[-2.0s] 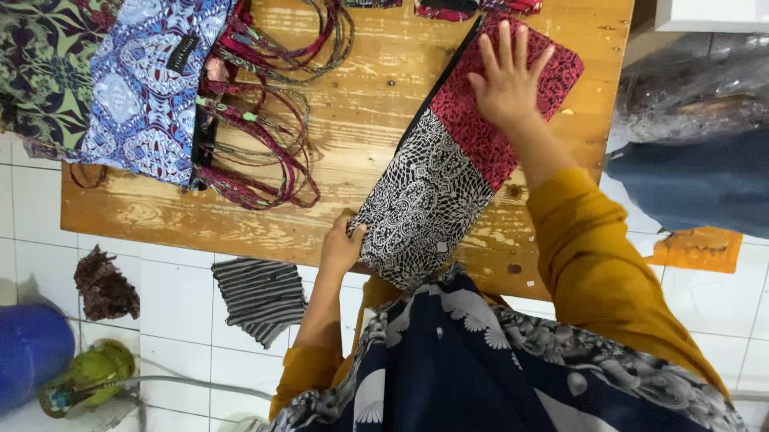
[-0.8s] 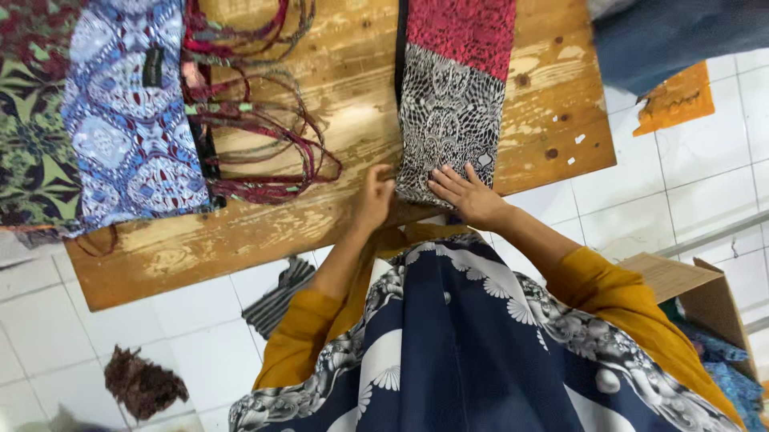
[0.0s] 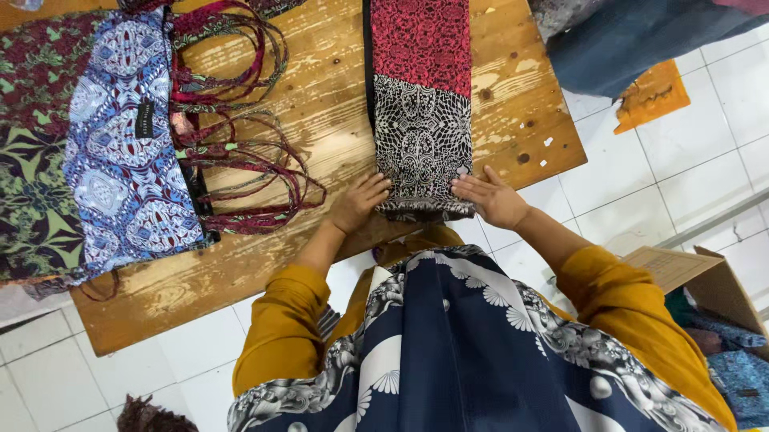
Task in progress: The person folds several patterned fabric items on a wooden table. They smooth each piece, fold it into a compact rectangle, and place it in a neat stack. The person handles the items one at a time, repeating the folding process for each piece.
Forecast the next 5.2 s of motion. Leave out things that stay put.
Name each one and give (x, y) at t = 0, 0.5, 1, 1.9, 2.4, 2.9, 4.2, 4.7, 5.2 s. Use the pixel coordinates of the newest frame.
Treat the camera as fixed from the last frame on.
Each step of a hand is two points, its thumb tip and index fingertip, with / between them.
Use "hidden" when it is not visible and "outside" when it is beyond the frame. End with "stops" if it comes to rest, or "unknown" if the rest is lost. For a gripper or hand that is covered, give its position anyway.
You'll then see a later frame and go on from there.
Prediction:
patchwork fabric bag (red, black-white and brown floral): (422, 96) (422, 83) (415, 95) (416, 78) (417, 73) (410, 63) (417, 123) (420, 117) (418, 116)
left hand: (377, 198)/(391, 191) (387, 170)/(378, 177) (386, 166)/(380, 177) (389, 170)/(388, 152) (384, 142)/(366, 132) (403, 135)/(411, 96) (403, 141)/(359, 104) (400, 138)/(403, 108) (400, 129)/(395, 111)
right hand: (473, 205)/(452, 189) (473, 154)/(473, 158) (438, 196)/(437, 156) (468, 147)/(472, 133) (460, 119)/(474, 105) (430, 119)/(422, 99) (456, 109)/(426, 100) (447, 110)/(429, 97) (448, 118)/(437, 102)

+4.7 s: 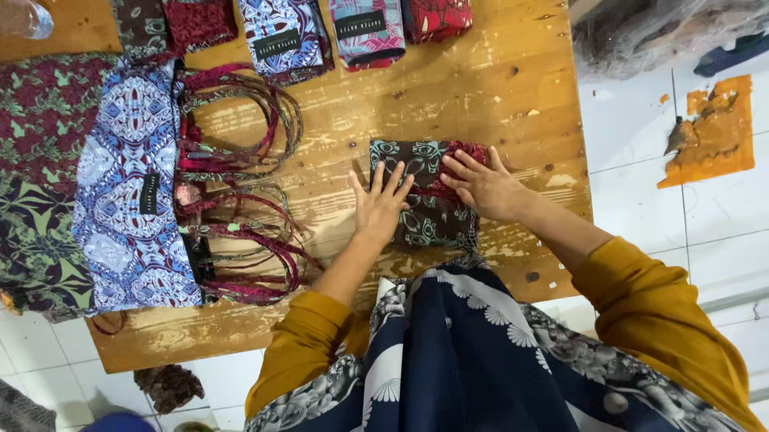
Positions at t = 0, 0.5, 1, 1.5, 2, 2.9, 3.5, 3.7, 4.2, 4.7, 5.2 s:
patchwork fabric bag (red, black-white and brown floral): (429, 193) (427, 194) (425, 191) (424, 210) (427, 238) (428, 233) (426, 243) (432, 245) (432, 225) (436, 211) (431, 228)
left hand: (407, 207)/(413, 178) (407, 201)/(404, 181) (407, 196)/(406, 197) (409, 207)/(405, 192) (381, 234)/(373, 209) (428, 250)/(435, 228) (405, 241)/(376, 203) (407, 244)/(379, 196) (390, 255)/(395, 250) (407, 222)/(392, 192) (409, 239)/(411, 209)
right hand: (458, 196)/(441, 177) (457, 203)/(448, 185) (448, 182)/(440, 136) (445, 232)/(440, 211) (450, 266)/(443, 244) (442, 243)/(452, 218) (465, 251)/(456, 217) (467, 265)/(464, 225) (466, 226)/(456, 221) (470, 205)/(468, 197) (447, 209)/(412, 193)

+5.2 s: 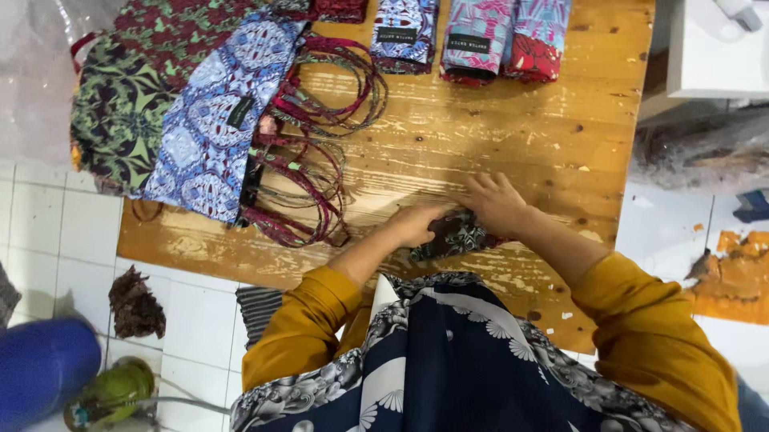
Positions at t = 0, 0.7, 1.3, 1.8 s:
patchwork fabric bag (red, black-white and brown floral): (457, 233) (372, 162) (336, 140) outside
left hand: (432, 237)/(445, 211) (367, 174)/(348, 139) (312, 171)/(319, 129) (302, 41)/(297, 19)
right hand: (478, 220)/(453, 194) (378, 178)/(382, 169) (340, 111)/(348, 105) outside

